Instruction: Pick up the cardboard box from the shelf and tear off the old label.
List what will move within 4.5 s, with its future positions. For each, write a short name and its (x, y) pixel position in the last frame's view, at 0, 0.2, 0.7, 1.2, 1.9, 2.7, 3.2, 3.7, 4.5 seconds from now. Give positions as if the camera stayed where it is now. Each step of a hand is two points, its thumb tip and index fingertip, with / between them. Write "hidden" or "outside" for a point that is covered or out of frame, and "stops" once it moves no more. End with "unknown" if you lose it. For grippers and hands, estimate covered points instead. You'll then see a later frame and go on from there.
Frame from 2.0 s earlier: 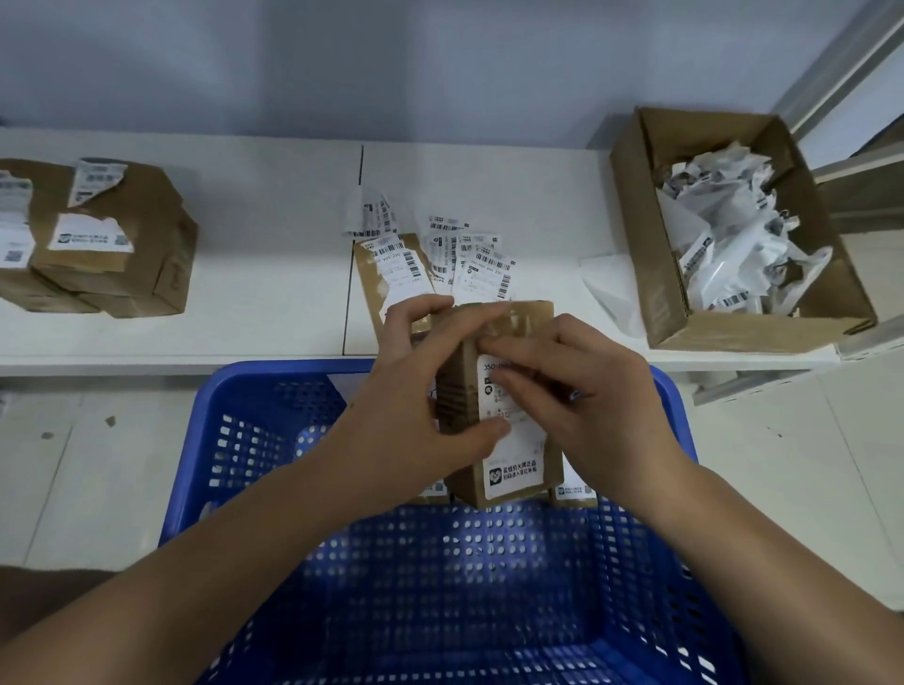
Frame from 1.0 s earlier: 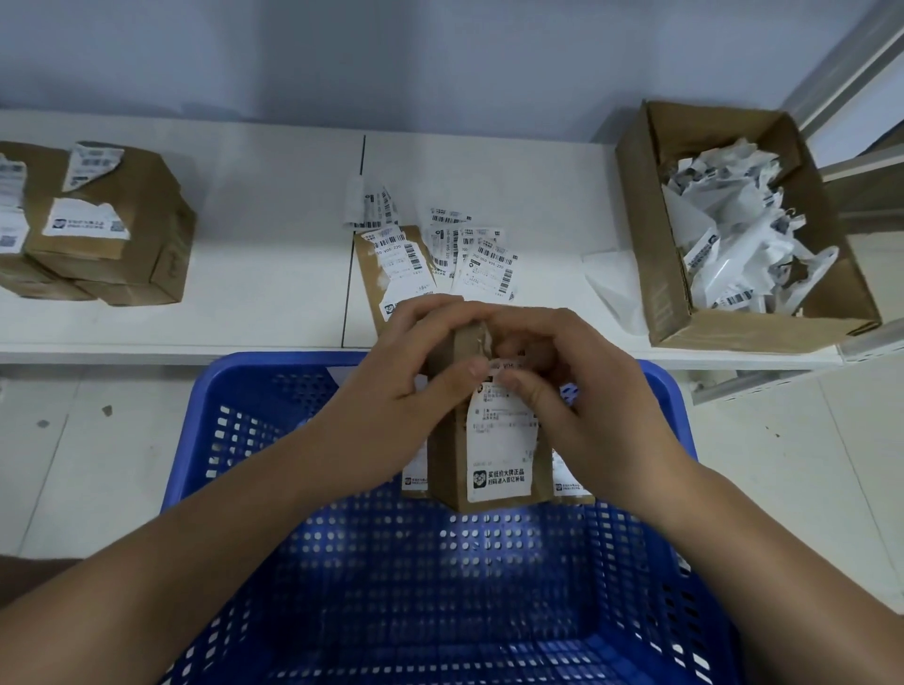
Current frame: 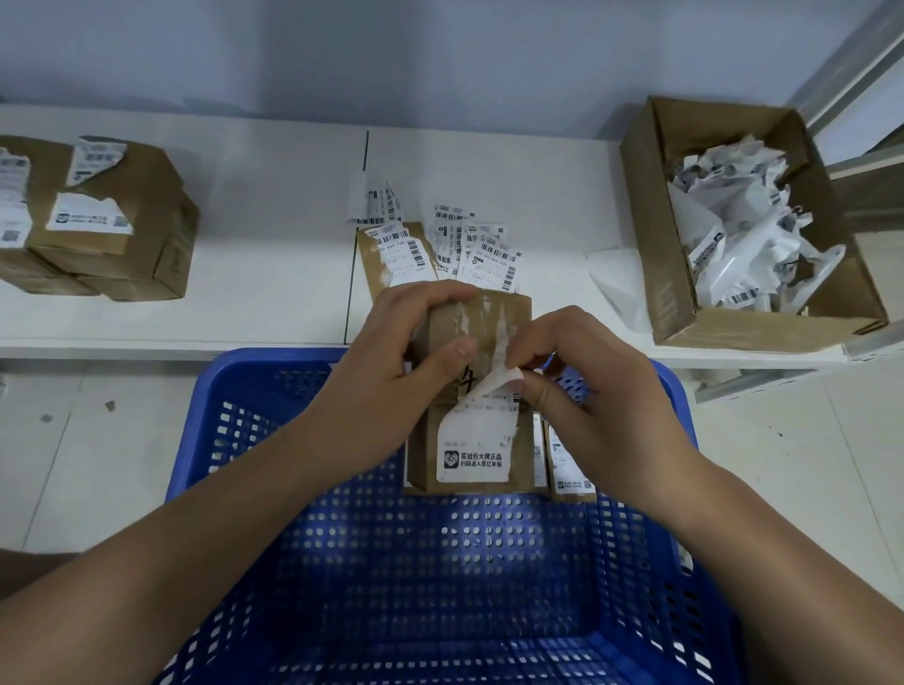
small brown cardboard box: (476, 395) (462, 371) (470, 390) (478, 388) (482, 391) (459, 362) (433, 323) (514, 367) (517, 378)
torn old shipping label: (477, 431) (473, 412) (481, 423) (492, 417) (494, 422) (477, 415) (538, 391) (708, 265) (704, 268)
left hand: (470, 335)/(478, 290) (455, 331)/(455, 272) (468, 347)/(470, 292) (473, 344)/(470, 289) (478, 351)/(480, 292) (448, 329)/(442, 272) (418, 293)/(404, 235) (496, 328)/(498, 270) (506, 350)/(516, 298)
right hand: (516, 374)/(515, 369) (540, 369)/(525, 377) (507, 375)/(511, 362) (524, 348)/(510, 343) (496, 363)/(526, 368) (500, 395)/(496, 385) (572, 377)/(557, 376) (720, 300)/(722, 303) (695, 294)/(708, 292)

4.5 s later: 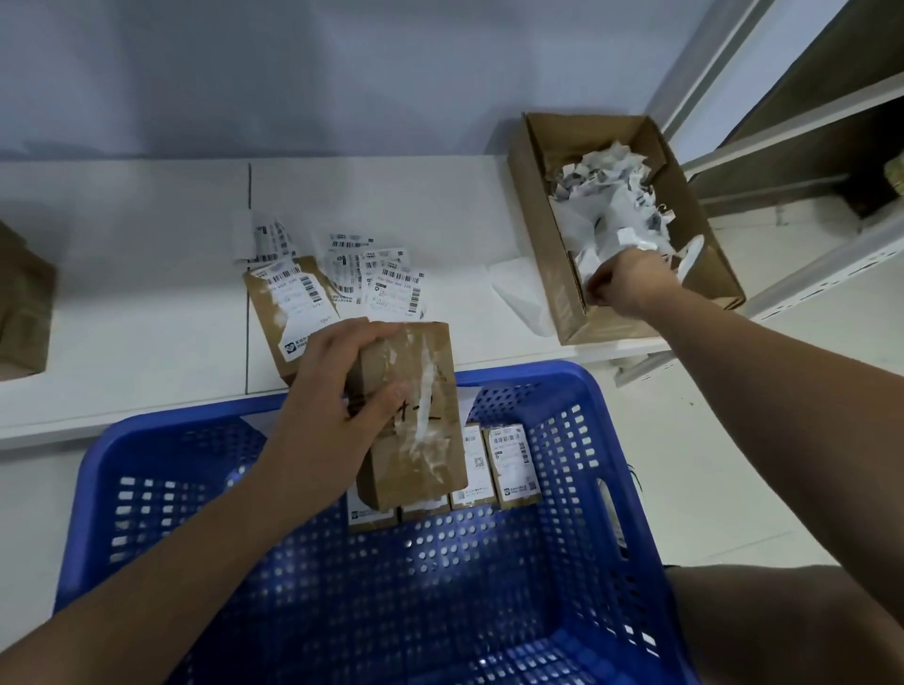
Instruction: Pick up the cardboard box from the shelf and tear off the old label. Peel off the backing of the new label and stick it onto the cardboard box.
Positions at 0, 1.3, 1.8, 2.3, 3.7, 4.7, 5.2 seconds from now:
small brown cardboard box: (407, 414) (461, 297) (484, 289) stops
new white shipping label: (394, 297) (394, 297) (394, 297) (374, 305) (378, 327) (315, 383) (319, 334)
left hand: (399, 384)/(399, 331) (377, 398)/(366, 336) (370, 409)/(363, 363) (362, 382)/(345, 341) (363, 332)/(368, 341) (343, 418)/(334, 376) (346, 408)/(353, 372)
right hand: (587, 294)/(598, 290) (439, 341)/(491, 261) (421, 330)/(424, 304) (388, 346)/(403, 338) (433, 354)/(434, 350) (425, 400)/(414, 344) (420, 377)/(414, 323)

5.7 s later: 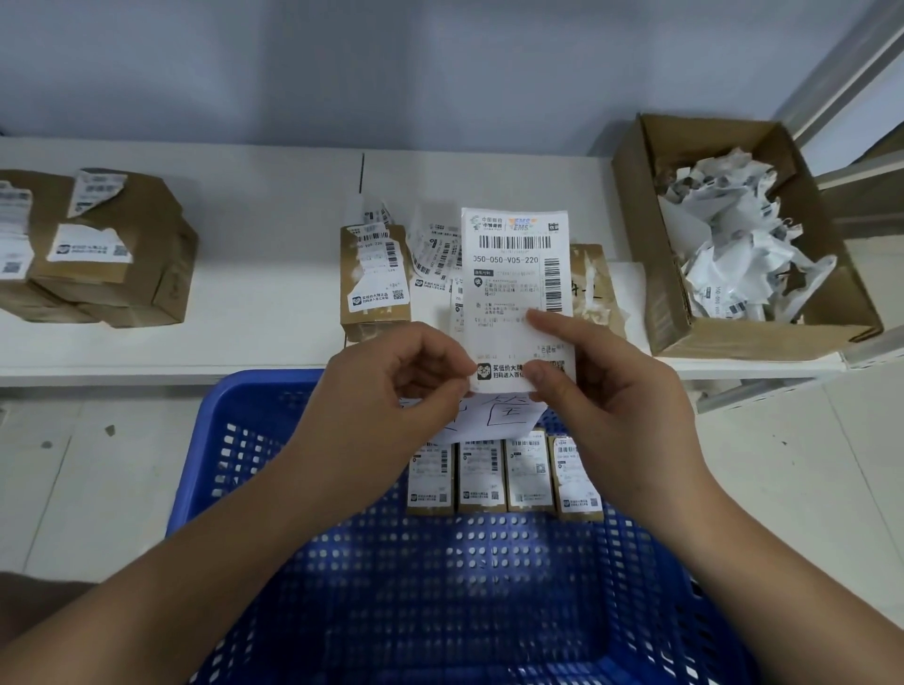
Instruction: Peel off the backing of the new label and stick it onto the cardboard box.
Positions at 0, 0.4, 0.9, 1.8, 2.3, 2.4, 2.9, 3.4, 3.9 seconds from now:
new white shipping label: (517, 299) (518, 302) (508, 307) (475, 344) (556, 348) (585, 340) (689, 353) (672, 414) (689, 412)
white label backing sheet: hidden hidden hidden (448, 332) (493, 355) (494, 354) (506, 265) (763, 229) (738, 253)
left hand: (461, 386)/(475, 372) (465, 387)/(485, 366) (462, 386)/(480, 365) (465, 388)/(495, 373) (459, 361)/(499, 351) (447, 364)/(485, 331) (474, 290)/(501, 247) (735, 247)/(750, 205) (704, 274)/(703, 243)
right hand: (532, 371)/(533, 314) (533, 369)/(533, 314) (524, 370)/(527, 317) (534, 359)/(532, 367) (613, 336)/(608, 348) (647, 322)/(639, 332) (748, 348)/(748, 348) (716, 417)/(733, 427) (727, 400)/(738, 411)

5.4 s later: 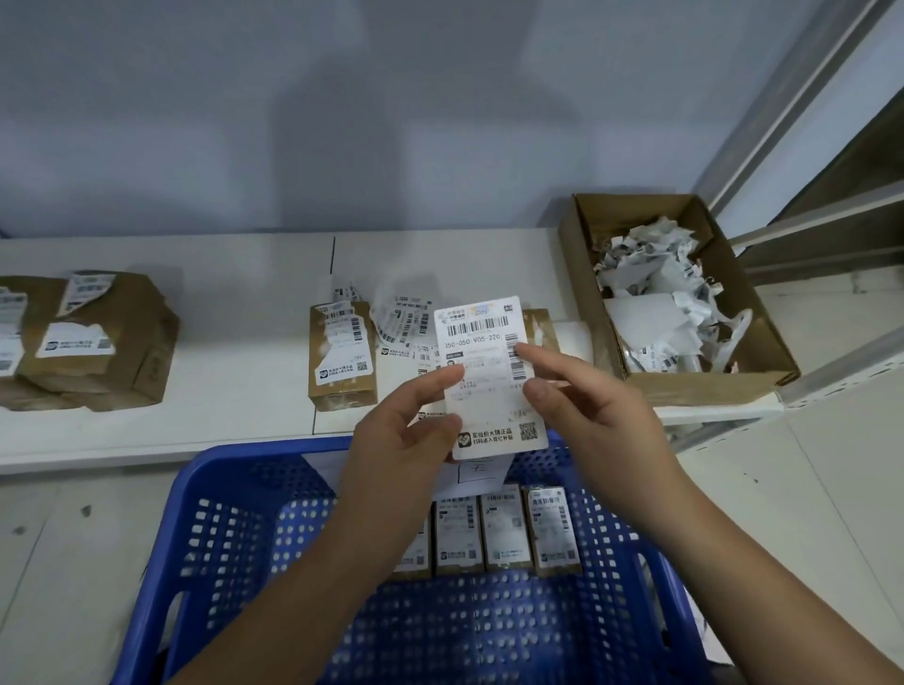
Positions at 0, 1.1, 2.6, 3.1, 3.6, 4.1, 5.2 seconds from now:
small brown cardboard box: (538, 339) (526, 348) (389, 444) (406, 428) (408, 431) (405, 432) (438, 477)
new white shipping label: (490, 377) (671, 320) (418, 411) (406, 426) (406, 425) (413, 430) (451, 477)
left hand: (452, 417)/(465, 372) (584, 390)/(525, 326) (388, 404)/(379, 344) (358, 377)/(386, 354) (356, 378)/(383, 352) (363, 371)/(380, 352) (410, 415)/(432, 381)
right hand: (533, 389)/(514, 344) (696, 320)/(708, 286) (447, 407)/(440, 373) (433, 429)/(426, 392) (432, 426)/(425, 391) (432, 430)/(425, 395) (422, 422)/(450, 387)

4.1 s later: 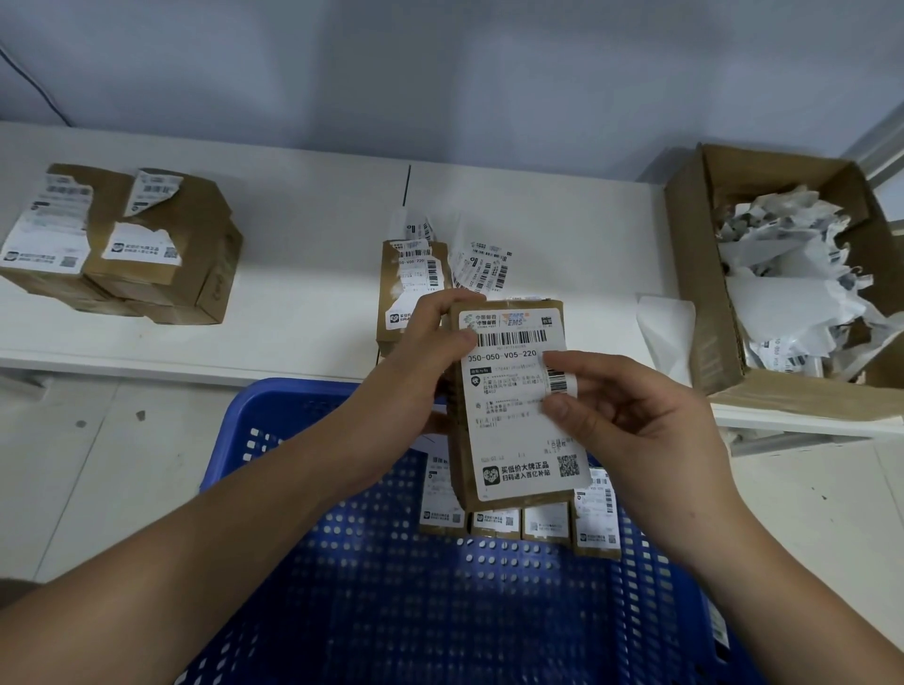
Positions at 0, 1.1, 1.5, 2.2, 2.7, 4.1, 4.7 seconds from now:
small brown cardboard box: (514, 405) (579, 475) (562, 466) (558, 373) (588, 349) (580, 447) (541, 398)
new white shipping label: (523, 404) (582, 471) (564, 463) (559, 365) (589, 341) (585, 436) (544, 389)
left hand: (464, 326)/(489, 305) (533, 389)/(556, 350) (525, 376)/(550, 348) (538, 376)/(510, 260) (540, 399)/(519, 273) (549, 508)/(529, 300) (528, 441)/(470, 273)
right hand: (552, 410)/(546, 366) (550, 401)/(573, 360) (615, 342)/(568, 337) (540, 441)/(596, 289) (595, 451)/(632, 264) (615, 336)/(587, 323) (547, 464)/(538, 449)

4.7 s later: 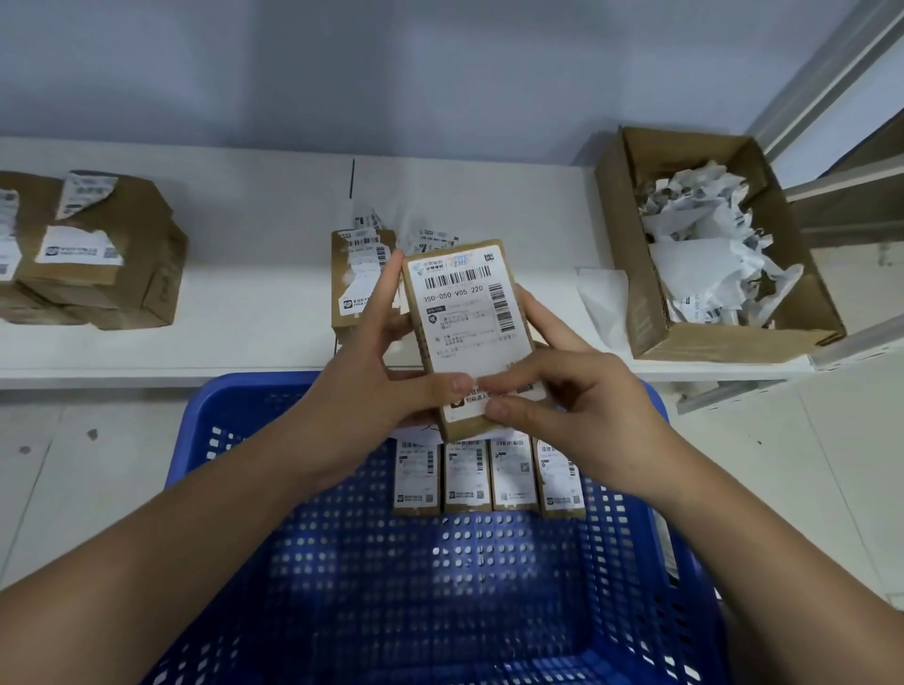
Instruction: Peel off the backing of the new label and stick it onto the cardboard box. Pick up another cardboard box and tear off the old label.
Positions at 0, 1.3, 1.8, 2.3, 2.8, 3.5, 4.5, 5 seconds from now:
small brown cardboard box: (470, 339) (541, 287) (553, 291) stops
new white shipping label: (473, 332) (548, 277) (558, 284) stops
small brown cardboard box: (363, 280) (363, 280) (364, 273) (383, 359) (491, 358) (469, 363) (508, 451) (500, 444)
torn old shipping label with barcodes: (364, 271) (364, 271) (368, 265) (387, 349) (498, 351) (476, 353) (516, 448) (514, 449)
left hand: (470, 389)/(406, 244) (422, 386)/(403, 322) (400, 321)/(350, 260) (430, 449)/(353, 308) (510, 462)/(469, 321) (461, 334)/(443, 239) (524, 445)/(531, 344) (517, 430)/(509, 330)
right hand: (489, 409)/(481, 397) (518, 298)/(562, 262) (469, 405)/(469, 342) (468, 433)/(480, 340) (520, 413)/(537, 309) (502, 416)/(507, 315) (550, 364)/(538, 367) (541, 376)/(529, 382)

